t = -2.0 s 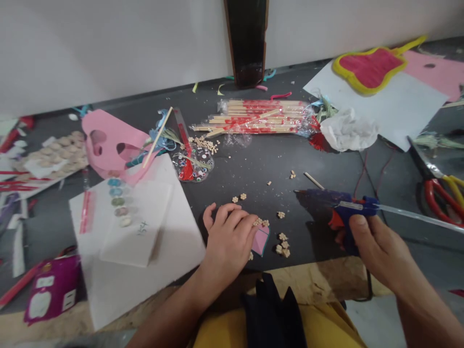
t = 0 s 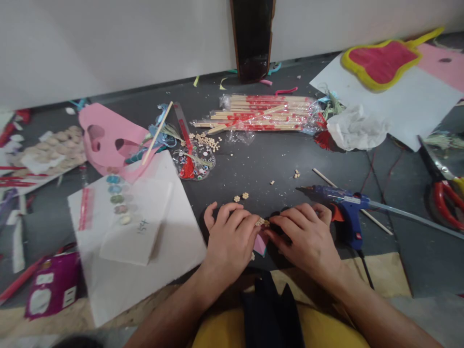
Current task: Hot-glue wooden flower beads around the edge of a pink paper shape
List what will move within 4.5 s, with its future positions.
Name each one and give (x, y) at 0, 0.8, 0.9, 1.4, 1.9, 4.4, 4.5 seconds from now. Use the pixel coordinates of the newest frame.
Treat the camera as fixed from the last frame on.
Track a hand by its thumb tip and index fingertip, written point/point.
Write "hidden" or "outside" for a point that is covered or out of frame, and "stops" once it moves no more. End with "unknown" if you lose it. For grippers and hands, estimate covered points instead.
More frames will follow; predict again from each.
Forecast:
blue hot glue gun: (344, 203) (344, 203) (344, 203) (344, 203) (344, 203) (352, 215) (353, 209)
right hand: (269, 226)/(271, 223) (269, 224)/(270, 226) (269, 224)/(270, 226) (270, 224)/(270, 223) (285, 227)/(281, 223) (350, 228)/(353, 221) (353, 223)/(361, 222)

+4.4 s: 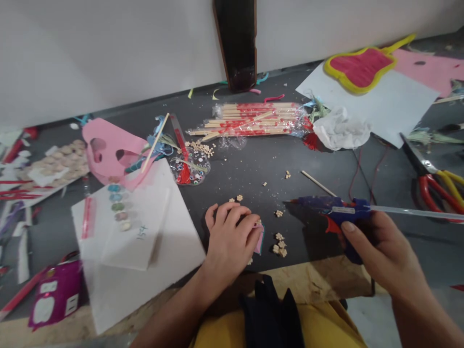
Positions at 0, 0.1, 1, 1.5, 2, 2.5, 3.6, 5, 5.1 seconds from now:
blue hot glue gun: (341, 211) (341, 205) (336, 203) stops
left hand: (257, 223)/(259, 221) (256, 223)/(259, 220) (254, 227)/(259, 218) (248, 224)/(253, 210) (247, 227)/(249, 218) (253, 224)/(254, 217) (251, 230)/(259, 219) (251, 229)/(260, 224) (252, 228)/(260, 224)
right hand: (339, 223)/(343, 216) (343, 218)/(351, 217) (270, 234)/(258, 223) (270, 236)/(256, 222) (272, 236)/(256, 223) (305, 227)/(293, 217) (287, 243)/(275, 236) (300, 236)/(292, 226) (321, 226)/(315, 218)

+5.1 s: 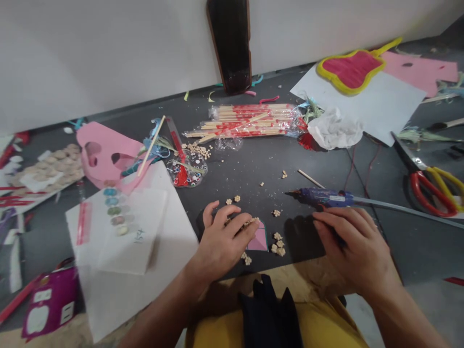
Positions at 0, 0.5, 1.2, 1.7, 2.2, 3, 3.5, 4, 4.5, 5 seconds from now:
blue hot glue gun: (331, 199) (331, 199) (341, 214) (308, 225) (306, 225) (307, 226) (338, 198) (334, 197) stops
wooden flower bead: (276, 213) (276, 213) (276, 213) (276, 213) (276, 213) (276, 213) (276, 213) (276, 211) (260, 220) (260, 221)
right hand: (317, 224)/(312, 216) (325, 217)/(333, 219) (328, 231)/(323, 226) (307, 241)/(305, 241) (305, 239)/(301, 227) (306, 242)/(301, 224) (348, 206)/(362, 223) (280, 214)/(277, 209) (266, 221)/(262, 219) (269, 221)/(261, 219)

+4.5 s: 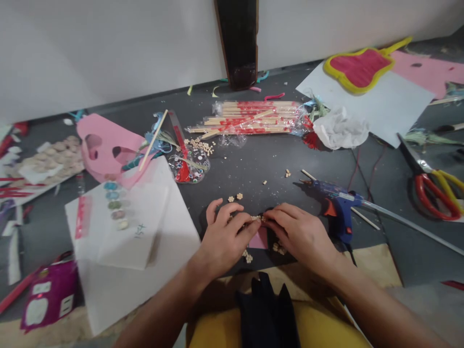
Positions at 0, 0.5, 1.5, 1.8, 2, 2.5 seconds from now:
right hand: (269, 220)/(264, 218) (271, 220)/(263, 217) (270, 220)/(263, 215) (270, 219)/(264, 217) (287, 221)/(277, 216) (291, 229)/(281, 222)

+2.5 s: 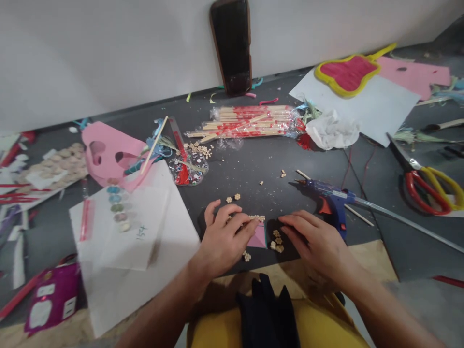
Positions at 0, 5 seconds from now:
small pink paper shape: (257, 235) (248, 238)
left hand: (252, 226)/(259, 221) (231, 261)/(237, 245)
right hand: (287, 226)/(278, 220) (401, 267)/(400, 251)

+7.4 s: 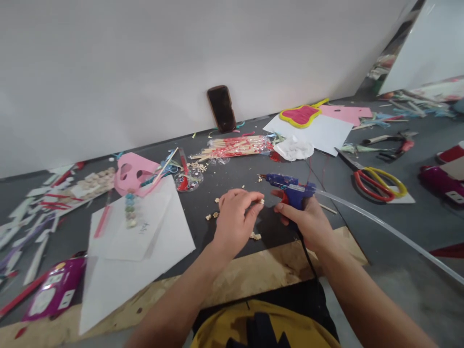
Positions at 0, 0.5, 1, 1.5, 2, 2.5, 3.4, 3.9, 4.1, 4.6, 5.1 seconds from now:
blue hot glue gun: (292, 188) (293, 181) (292, 198) (281, 217) (289, 215) (286, 221) (296, 209) (292, 197) (291, 192) stops
wooden flower bead: (261, 201) (249, 190) (235, 208) (237, 211) (241, 213) (242, 216) (241, 216) (240, 215) (241, 215) (240, 216) (249, 210)
left hand: (258, 203)/(263, 199) (245, 192)/(250, 185) (231, 211)/(233, 208) (235, 212)/(237, 210) (235, 214)/(240, 212) (236, 216)/(242, 210) (235, 216)/(240, 214) (236, 215)/(241, 213) (236, 217)/(240, 213) (234, 218)/(235, 214) (226, 212)/(233, 205)
right hand: (274, 202)/(279, 192) (275, 190)/(284, 188) (282, 203)/(282, 211) (275, 221)/(277, 210) (281, 221)/(285, 210) (278, 223)/(281, 215) (286, 217)/(285, 218) unknown

